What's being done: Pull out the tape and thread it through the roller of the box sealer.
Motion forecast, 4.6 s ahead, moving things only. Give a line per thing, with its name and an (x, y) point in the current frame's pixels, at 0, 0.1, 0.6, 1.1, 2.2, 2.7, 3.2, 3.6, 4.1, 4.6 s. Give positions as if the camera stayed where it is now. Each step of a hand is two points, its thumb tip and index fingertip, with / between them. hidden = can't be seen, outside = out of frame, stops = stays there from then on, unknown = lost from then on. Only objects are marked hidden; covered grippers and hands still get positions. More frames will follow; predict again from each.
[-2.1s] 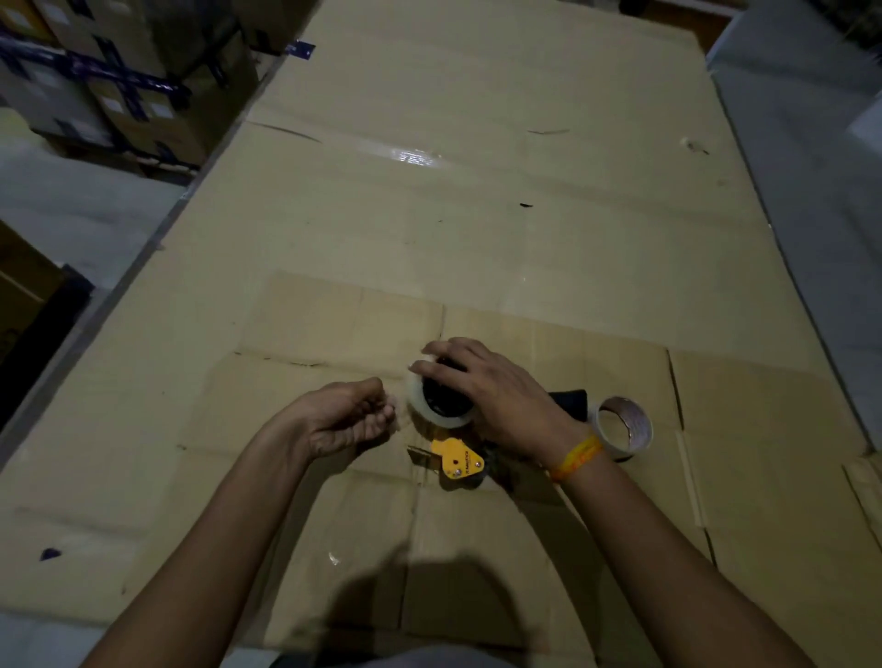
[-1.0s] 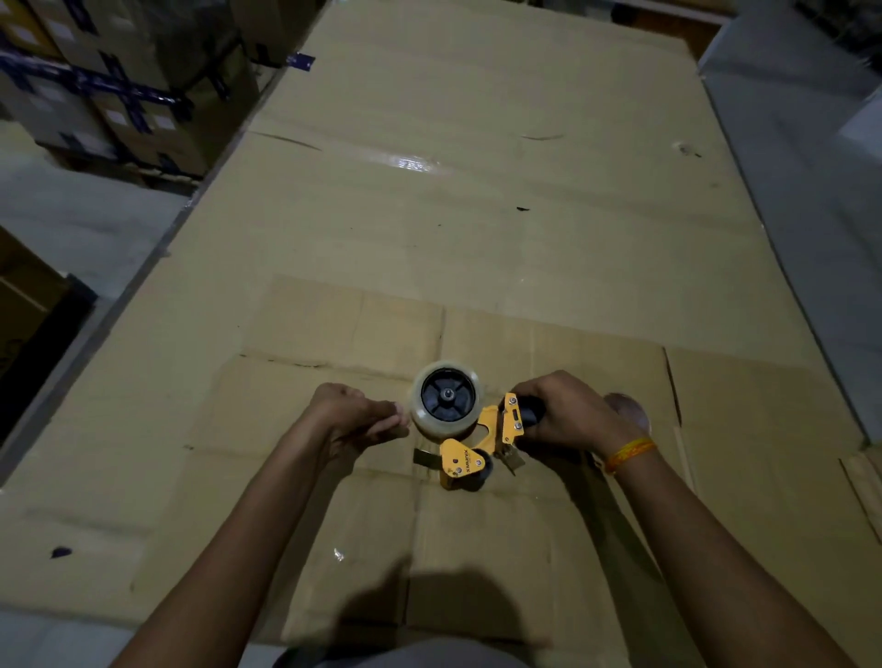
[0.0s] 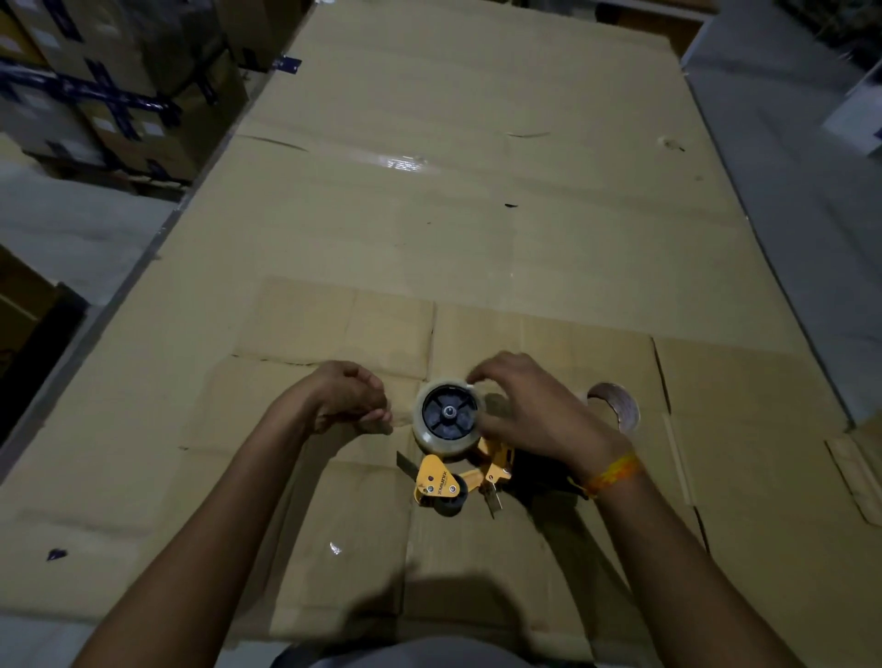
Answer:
yellow tape dispenser with black handle: (475, 471) (468, 473) (467, 477) (481, 470) (468, 462) stops
clear tape roll on black hub: (449, 416) (446, 415) (444, 421) (448, 416) (489, 406) (469, 401) (456, 394) (455, 395) (456, 403) (455, 404)
left hand: (376, 406)/(379, 396) (374, 402)/(386, 400) (404, 430)/(399, 426) (408, 450)/(411, 447) (442, 388)/(443, 389) (424, 391)/(434, 396) (424, 397)/(429, 395) (390, 373)/(370, 412) (458, 483)/(422, 503) (437, 462)/(434, 451)
right hand: (472, 417)/(468, 372) (439, 445)/(429, 379) (459, 454)/(440, 423) (482, 454)/(454, 400) (485, 480)/(511, 473) (449, 434)/(457, 379) (420, 408)/(437, 396) (422, 416)/(437, 405) (446, 431)/(447, 433) (448, 441)/(449, 435)

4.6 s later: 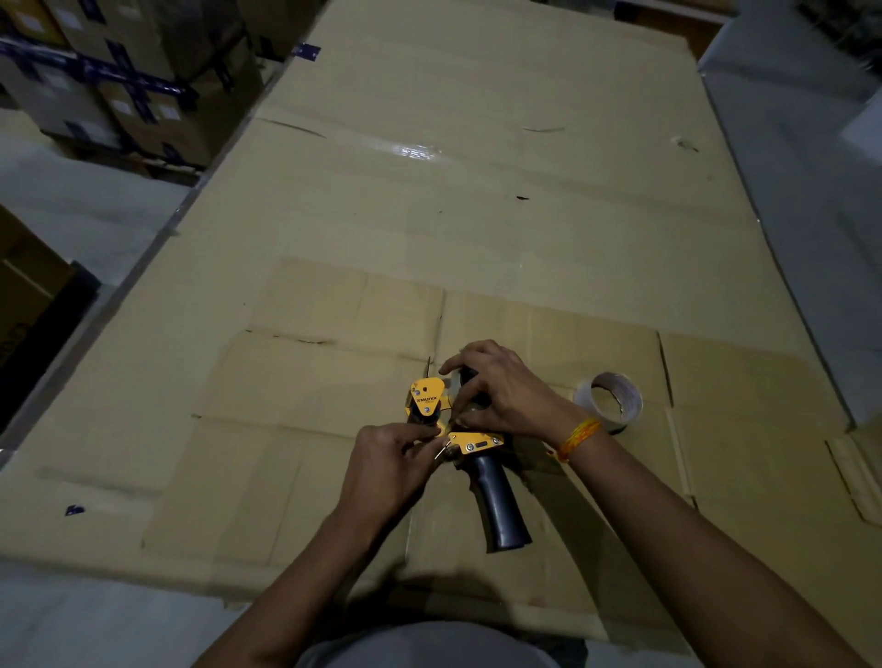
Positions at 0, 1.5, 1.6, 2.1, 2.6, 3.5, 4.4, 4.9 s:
yellow tape dispenser with black handle: (466, 441) (467, 429) (468, 427) (476, 422) (479, 415) (473, 417) (477, 412) (482, 411)
clear tape roll on black hub: (462, 384) (473, 376) (474, 375) (470, 372) (467, 365) (464, 365) (473, 362) (472, 362)
left hand: (443, 440)/(440, 429) (441, 437)/(443, 436) (436, 439)/(438, 439) (428, 447)/(431, 447) (408, 423)/(407, 427) (399, 399)/(401, 396) (393, 392)/(394, 395) (394, 387)/(387, 384)
right hand: (454, 421)/(455, 415) (485, 470)/(491, 453) (489, 466)/(495, 448) (513, 449)/(512, 434) (520, 430)/(519, 422) (492, 431)/(495, 393) (474, 424)/(506, 407) (488, 454)/(513, 390)

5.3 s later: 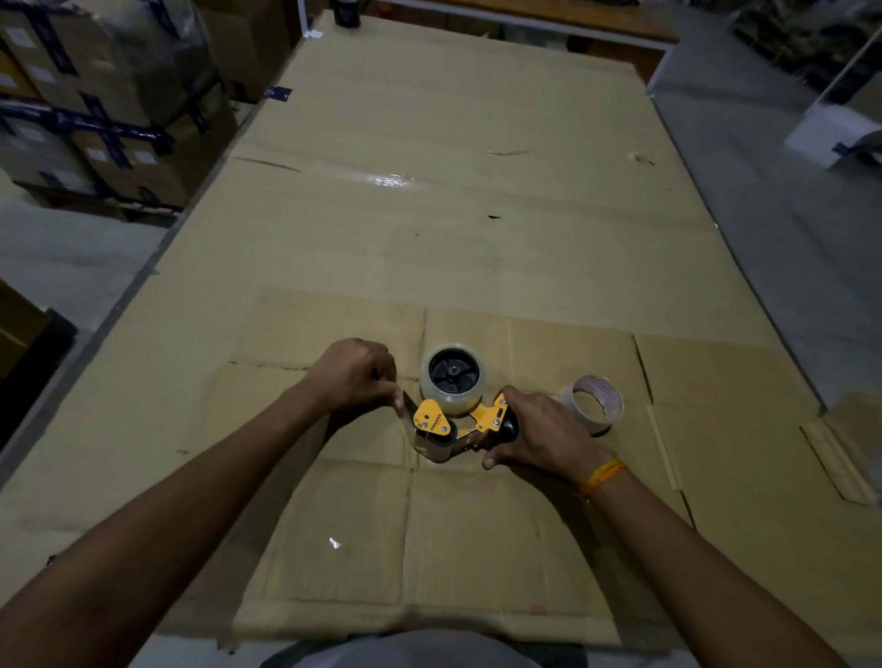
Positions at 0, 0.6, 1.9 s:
yellow tape dispenser with black handle: (469, 421) (468, 423) (463, 392)
clear tape roll on black hub: (453, 376) (449, 380) (475, 358)
left hand: (403, 393)/(387, 384) (402, 379)/(391, 371) (370, 365)/(378, 356)
right hand: (482, 465)/(502, 416) (483, 463)/(498, 416) (454, 424)/(471, 419)

